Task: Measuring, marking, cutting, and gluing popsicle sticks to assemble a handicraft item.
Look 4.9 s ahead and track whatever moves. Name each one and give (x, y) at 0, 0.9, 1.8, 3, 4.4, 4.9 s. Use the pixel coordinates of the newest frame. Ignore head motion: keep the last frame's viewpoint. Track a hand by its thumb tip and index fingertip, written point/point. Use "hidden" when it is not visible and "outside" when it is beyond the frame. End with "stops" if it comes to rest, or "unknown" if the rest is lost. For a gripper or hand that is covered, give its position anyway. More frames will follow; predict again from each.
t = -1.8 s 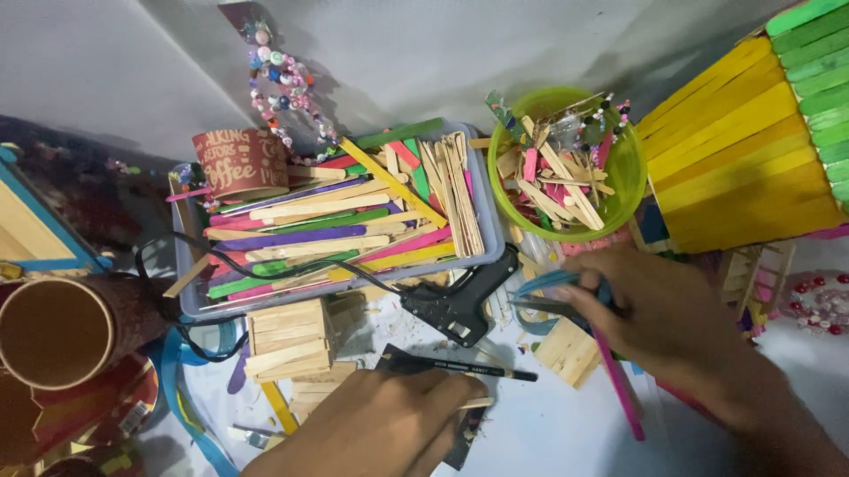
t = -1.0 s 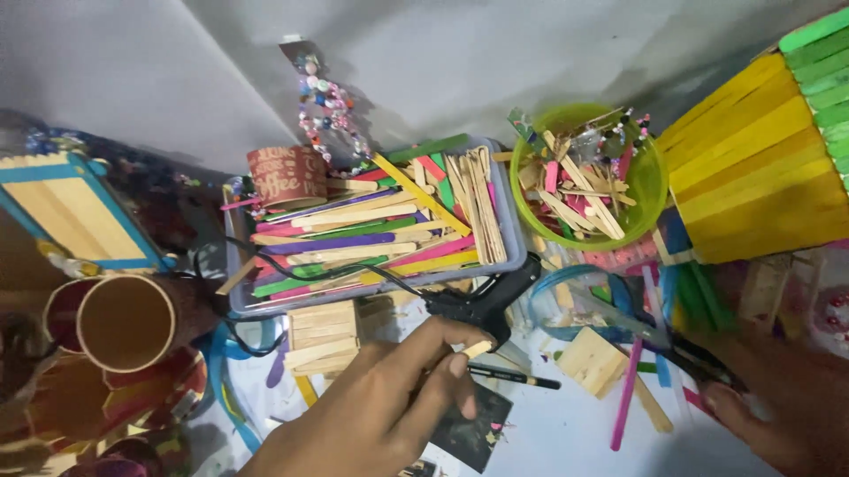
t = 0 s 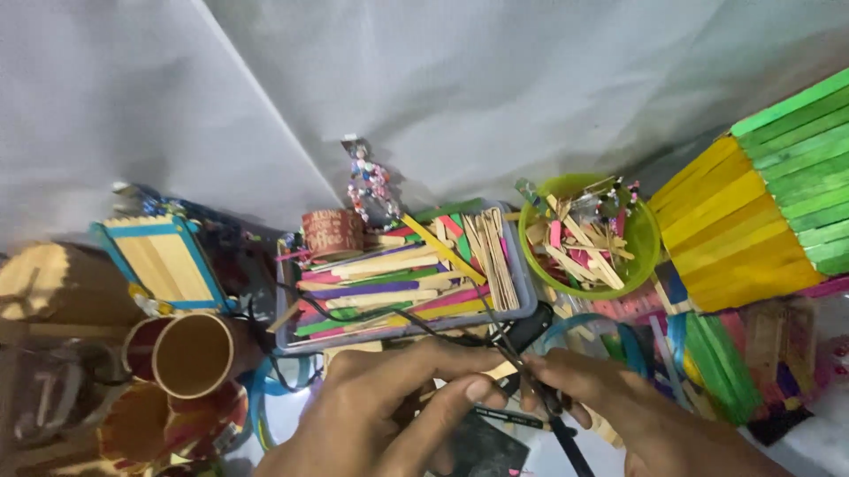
plain wooden popsicle stick: (499, 372) (511, 362) (512, 358) (505, 340) stops
left hand: (479, 386)/(500, 360) (492, 377)/(513, 352) (494, 374)/(514, 346) (485, 351)/(512, 337) stops
right hand: outside/(536, 357) outside/(545, 371) outside/(551, 365) (549, 458)/(546, 345) (548, 458)/(538, 344) (543, 462)/(536, 344)

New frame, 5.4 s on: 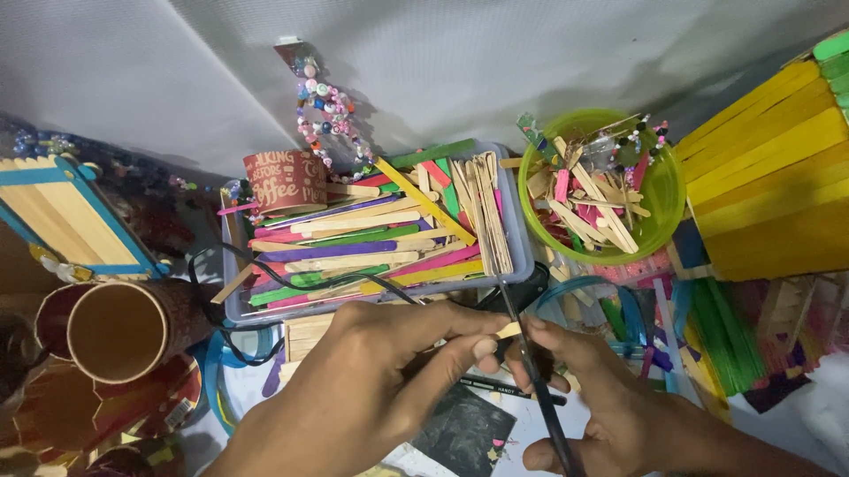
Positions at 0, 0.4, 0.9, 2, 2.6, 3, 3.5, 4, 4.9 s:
black-handled scissors: (535, 371) (535, 371) (533, 369) (532, 372) (535, 372) (534, 367) (630, 254) (661, 316) (641, 317)
plain wooden popsicle stick: (507, 331) (507, 331) (507, 333) (506, 336) (510, 340) (512, 339) (507, 337) (488, 333) hidden
left hand: (481, 345)/(513, 322) (482, 345)/(514, 322) (482, 345)/(516, 322) (487, 349)/(522, 335) (491, 352)/(526, 330) (489, 352)/(530, 332) (488, 349)/(530, 314) (478, 348)/(498, 317) (498, 376)/(485, 368)
right hand: (534, 452)/(537, 321) (528, 453)/(540, 322) (527, 450)/(542, 322) (526, 452)/(541, 324) (524, 461)/(546, 326) (519, 460)/(541, 326) (592, 312)/(642, 182) (652, 386)/(663, 303) (584, 464)/(555, 362)

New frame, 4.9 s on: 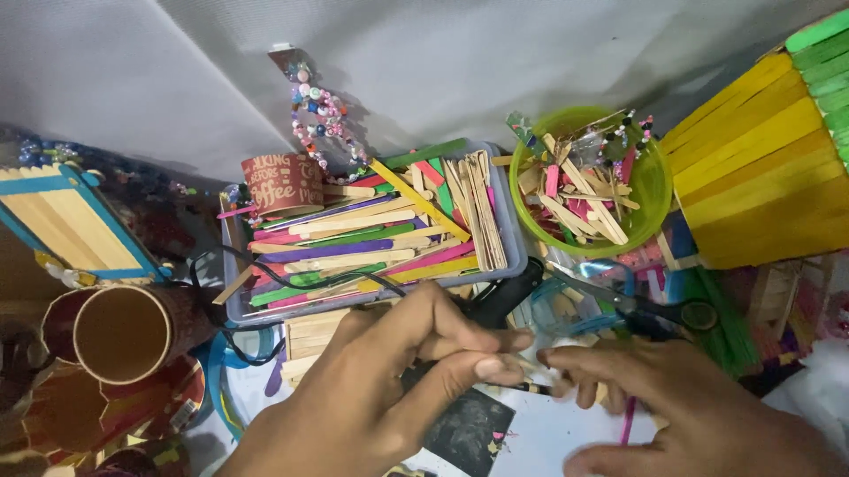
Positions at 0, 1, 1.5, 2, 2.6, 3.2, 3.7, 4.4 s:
plain wooden popsicle stick: hidden hidden hidden hidden hidden (495, 441) (510, 448) (533, 442)
left hand: (487, 361)/(476, 355) (432, 433)/(465, 391) (448, 418)/(462, 387) (452, 426)/(460, 384) (450, 432)/(464, 376) (451, 431)/(456, 387) (450, 433)/(463, 378) (449, 428)/(464, 374)
right hand: (581, 453)/(551, 355) (484, 415)/(494, 417) (479, 410)/(501, 429) (473, 416)/(498, 430) (476, 412)/(505, 432) (472, 409)/(497, 427) (480, 418)/(504, 431) (492, 428)/(499, 428)

